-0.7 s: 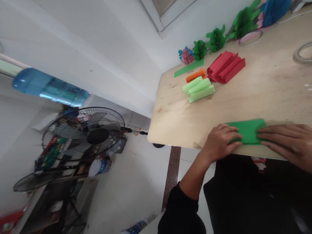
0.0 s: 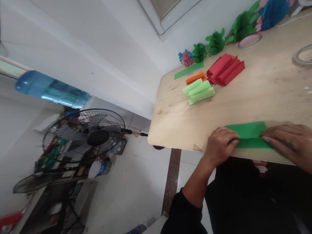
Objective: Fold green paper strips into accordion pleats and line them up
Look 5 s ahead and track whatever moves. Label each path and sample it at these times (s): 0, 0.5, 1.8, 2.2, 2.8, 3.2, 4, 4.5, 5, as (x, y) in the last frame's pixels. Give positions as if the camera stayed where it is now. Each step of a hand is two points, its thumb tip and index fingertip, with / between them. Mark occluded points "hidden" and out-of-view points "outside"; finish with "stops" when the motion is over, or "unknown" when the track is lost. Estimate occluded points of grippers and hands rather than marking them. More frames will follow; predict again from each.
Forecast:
green paper sheet: (248, 135) (247, 136) (247, 136) (249, 138) (249, 138) (249, 138) (249, 138) (251, 140) (251, 140)
dark green paper strip: hidden hidden hidden hidden hidden hidden hidden (250, 124) (248, 111)
left hand: (241, 140)/(241, 139) (243, 145)/(244, 146) (240, 146)/(242, 143) (243, 154)/(244, 149) (236, 150)/(243, 147) (237, 151)/(243, 147) (237, 151)/(244, 148) (234, 126)/(237, 123) (230, 117)/(233, 110)
right hand: (270, 144)/(265, 137) (274, 151)/(267, 144) (278, 153)/(267, 144) (284, 161)/(270, 152) (282, 158)/(271, 142) (278, 157)/(268, 140) (281, 160)/(267, 147) (274, 131)/(267, 121) (259, 117)/(260, 111)

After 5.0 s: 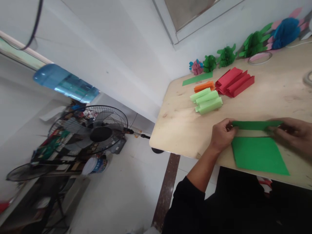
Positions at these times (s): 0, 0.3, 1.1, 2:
dark green paper strip: (256, 125) (257, 125) (262, 129) hidden
left hand: (237, 129)/(240, 122) (236, 129)/(240, 122) (235, 132)/(242, 128) (239, 164)/(241, 163)
right hand: (269, 132)/(269, 127) (266, 132)/(273, 130) (276, 136)/(275, 131) (294, 184)/(277, 168)

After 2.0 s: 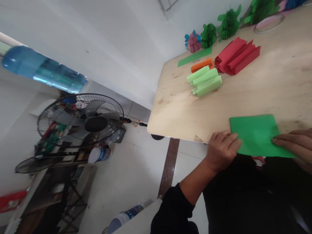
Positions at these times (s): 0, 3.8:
left hand: (236, 143)/(239, 142) (235, 117)/(237, 114)
right hand: (290, 157)/(276, 144) (278, 123)/(269, 114)

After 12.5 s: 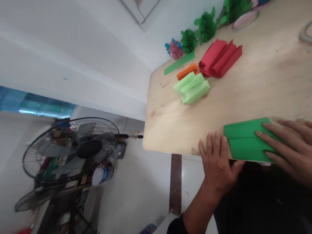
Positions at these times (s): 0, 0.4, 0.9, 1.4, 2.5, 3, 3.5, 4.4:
green paper sheet: (251, 140) (263, 145) (264, 145) (263, 147) stops
dark green paper strip: hidden (253, 129) (257, 133) (276, 135) (280, 127) (271, 120) (251, 105) (248, 106)
left hand: (242, 162)/(224, 138) (254, 148)/(251, 128) (253, 139)/(260, 140) (281, 145)/(271, 146) (277, 144)/(275, 138) (262, 129)/(262, 120) (237, 103)/(240, 101) (272, 134)/(255, 110)
right hand: (272, 154)/(263, 133) (307, 152)/(306, 129) (311, 156)/(304, 132) outside (296, 131)/(288, 123) unknown

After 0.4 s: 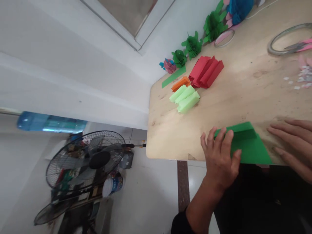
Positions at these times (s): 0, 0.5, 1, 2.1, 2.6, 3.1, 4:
dark green paper strip: (235, 133) (240, 136) (248, 138) (256, 130) (249, 124) (234, 110) (232, 111)
left hand: (237, 150)/(232, 133) (236, 142)/(241, 143) (252, 147)/(247, 148) (252, 146)/(251, 140) (240, 133)/(241, 124) (222, 110)/(226, 108) (252, 136)/(239, 114)
right hand: (280, 152)/(272, 132) (285, 155)/(273, 134) (279, 155)/(273, 132) (266, 134)/(265, 126) unknown

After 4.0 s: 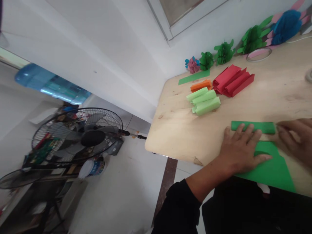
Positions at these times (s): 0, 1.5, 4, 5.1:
green paper sheet: (263, 166) (256, 162) (257, 162) (257, 156)
left hand: (274, 157)/(260, 132) (252, 148)/(238, 126) (268, 189)/(265, 165) (263, 172)/(255, 159)

